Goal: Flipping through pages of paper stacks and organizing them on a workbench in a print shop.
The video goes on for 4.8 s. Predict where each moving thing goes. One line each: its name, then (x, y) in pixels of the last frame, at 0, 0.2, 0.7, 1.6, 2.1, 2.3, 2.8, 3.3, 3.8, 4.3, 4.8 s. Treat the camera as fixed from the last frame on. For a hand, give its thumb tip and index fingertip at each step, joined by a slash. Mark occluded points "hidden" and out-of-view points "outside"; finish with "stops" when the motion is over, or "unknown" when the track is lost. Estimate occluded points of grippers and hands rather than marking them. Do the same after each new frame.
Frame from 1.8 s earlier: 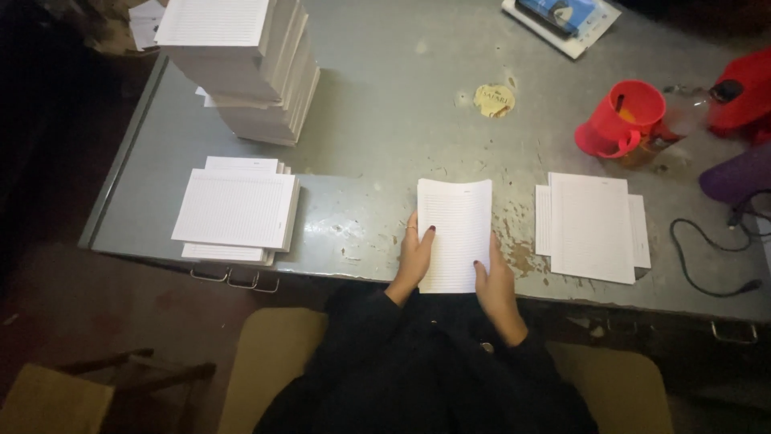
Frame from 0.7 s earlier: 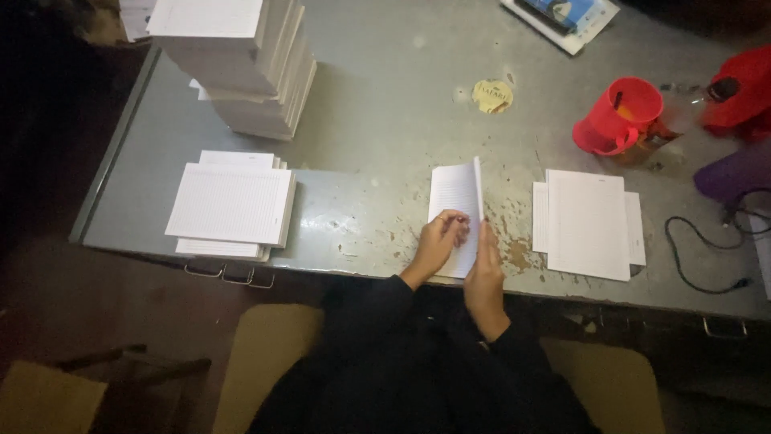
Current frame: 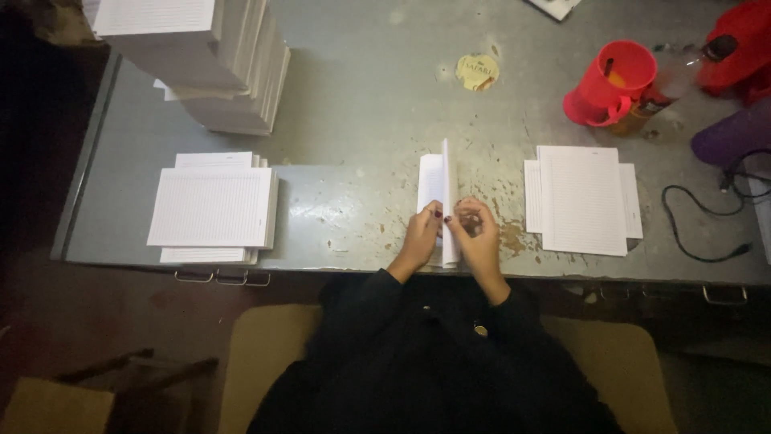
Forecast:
left hand: (439, 208)/(447, 216) (439, 206)/(450, 217) (429, 204)/(444, 198) (417, 193)/(432, 186) (450, 215)/(450, 204) (457, 223)/(456, 206) (459, 218)/(460, 199) (462, 219)/(460, 198) (463, 218)/(460, 198) (461, 217)/(461, 198) (461, 214)/(465, 211)
right hand: (445, 215)/(456, 207) (449, 211)/(463, 183) (462, 200)/(470, 169) (424, 237)/(459, 190) (428, 240)/(467, 191) (434, 237)/(472, 190) (440, 233)/(479, 187) (444, 240)/(480, 190) (446, 245)/(482, 195) (449, 241)/(483, 194) (447, 237)/(479, 192)

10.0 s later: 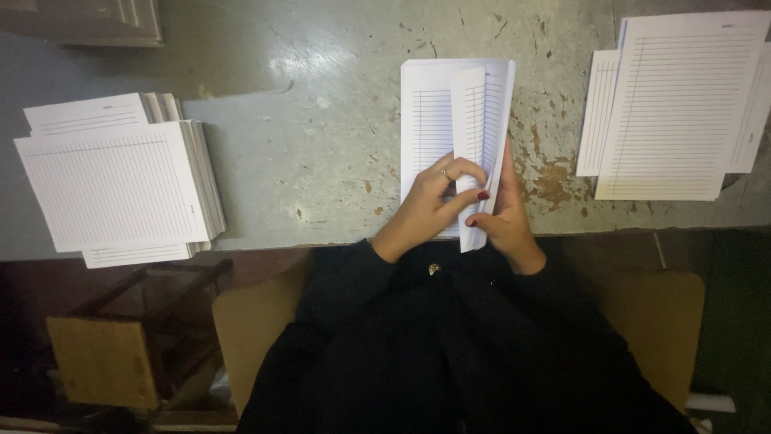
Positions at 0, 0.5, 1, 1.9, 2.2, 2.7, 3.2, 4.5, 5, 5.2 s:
left hand: (481, 191)/(487, 179) (482, 196)/(488, 188) (487, 199)/(487, 187) (478, 190)/(486, 164) (465, 187)/(488, 183) (487, 200)/(486, 184) (487, 199)/(487, 183) (477, 192)/(477, 191) (480, 202)/(474, 194) (481, 199)/(476, 194)

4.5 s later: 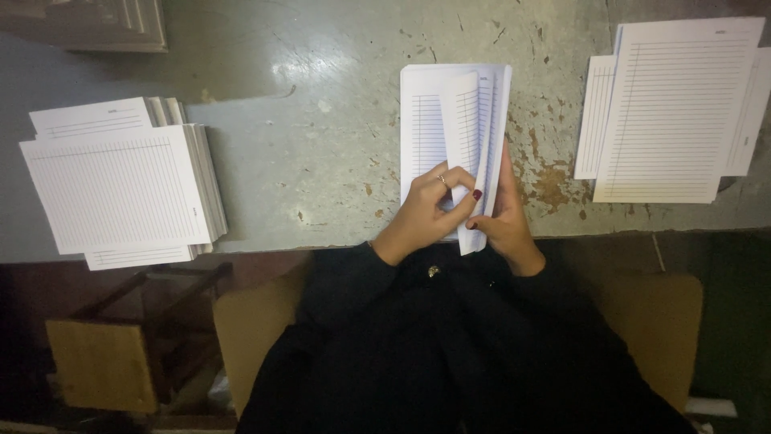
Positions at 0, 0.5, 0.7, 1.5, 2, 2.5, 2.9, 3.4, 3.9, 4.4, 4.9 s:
left hand: (476, 195)/(477, 194) (480, 204)/(473, 197) (481, 202)/(476, 197) (478, 193)/(480, 195) (478, 194)/(480, 198) (474, 192)/(468, 142) (483, 195)/(474, 151) (455, 185)/(481, 184) (489, 203)/(478, 193) (488, 203)/(478, 194) (480, 192)/(477, 185)
right hand: (461, 223)/(507, 139) (464, 223)/(506, 137) (465, 221)/(506, 137) (478, 202)/(509, 147) (477, 203)/(509, 147) (472, 203)/(507, 144) (467, 206)/(506, 143) (464, 207)/(498, 142) (455, 222)/(495, 143) (456, 222)/(495, 142) (465, 213)/(500, 138)

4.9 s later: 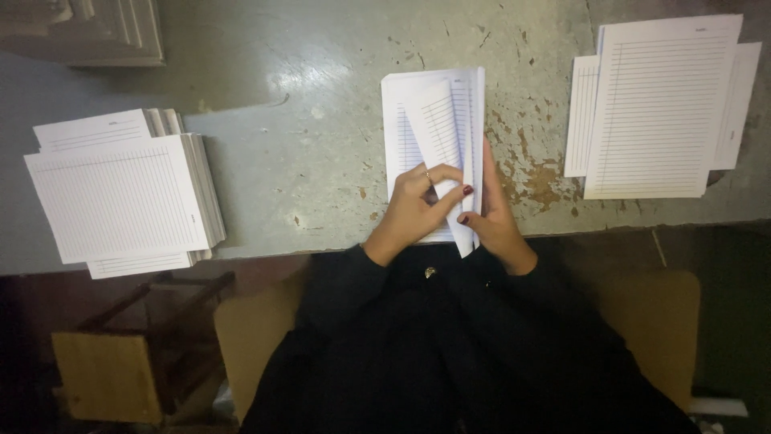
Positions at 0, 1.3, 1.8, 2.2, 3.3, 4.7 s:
stack of lined paper sheets: (435, 158) (436, 161) (436, 161) (435, 160) (431, 168) (431, 185)
left hand: (469, 191)/(466, 183) (462, 188)/(462, 189) (461, 191)/(463, 186) (460, 189)/(464, 186) (470, 237)/(456, 225) (452, 228)/(465, 188)
right hand: (455, 211)/(488, 137) (462, 198)/(488, 139) (469, 197)/(493, 140) (467, 197)/(491, 139) (468, 187)/(485, 136) (467, 222)/(488, 148)

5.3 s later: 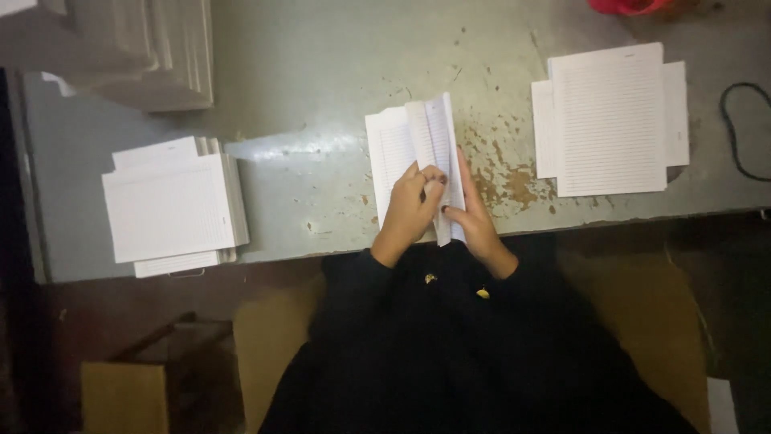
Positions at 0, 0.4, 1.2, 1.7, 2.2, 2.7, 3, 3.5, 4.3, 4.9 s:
left hand: (437, 183)/(444, 183) (440, 179)/(433, 158) (451, 178)/(442, 170) (450, 177)/(442, 170) (451, 178)/(442, 170) (449, 173)/(443, 167) (448, 174)/(442, 167) (443, 170)/(443, 162) (462, 191)/(458, 181) (449, 201)/(445, 196)
right hand: (444, 209)/(462, 151) (439, 205)/(462, 152) (440, 200)/(458, 150) (445, 200)/(461, 155) (449, 195)/(462, 154) (451, 193)/(463, 150) (455, 201)/(464, 153) (453, 200)/(470, 144) (460, 204)/(468, 146) (459, 203)/(464, 148)

